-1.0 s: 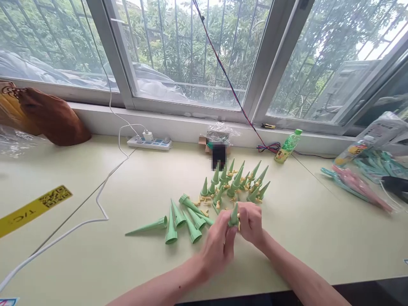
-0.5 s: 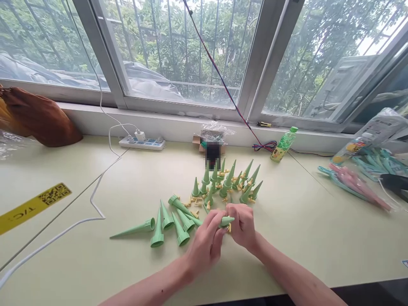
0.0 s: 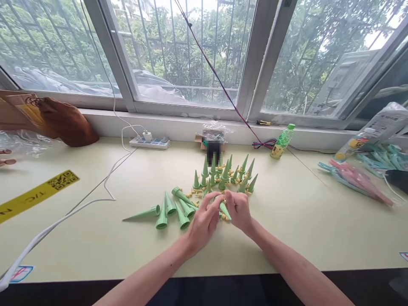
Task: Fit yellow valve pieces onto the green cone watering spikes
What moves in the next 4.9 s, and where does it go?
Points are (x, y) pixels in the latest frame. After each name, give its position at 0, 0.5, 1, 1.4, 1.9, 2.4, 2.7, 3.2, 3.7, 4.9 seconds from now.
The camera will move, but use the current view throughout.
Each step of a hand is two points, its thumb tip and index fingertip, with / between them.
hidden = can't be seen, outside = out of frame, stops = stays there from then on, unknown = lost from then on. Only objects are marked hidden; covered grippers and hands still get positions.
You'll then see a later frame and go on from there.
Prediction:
green cone watering spike: (223, 207) (226, 197) (221, 202) (220, 200) (220, 200) (220, 198) (221, 198) (217, 205) (219, 204) (219, 198)
left hand: (215, 211)/(226, 198) (215, 201)/(217, 195) (221, 199)/(219, 213) (221, 202)/(217, 209) (223, 206)/(217, 208) (222, 208)/(222, 207) (222, 206)/(223, 204) (209, 197)/(213, 223) (214, 201)/(211, 222) (221, 209)/(223, 201)
right hand: (228, 193)/(233, 209) (235, 187)/(236, 202) (226, 190)/(231, 203) (225, 189)/(229, 202) (227, 189)/(231, 203) (225, 187)/(231, 207) (227, 187)/(231, 206) (226, 194)/(227, 210) (225, 196)/(231, 209) (224, 189)/(235, 204)

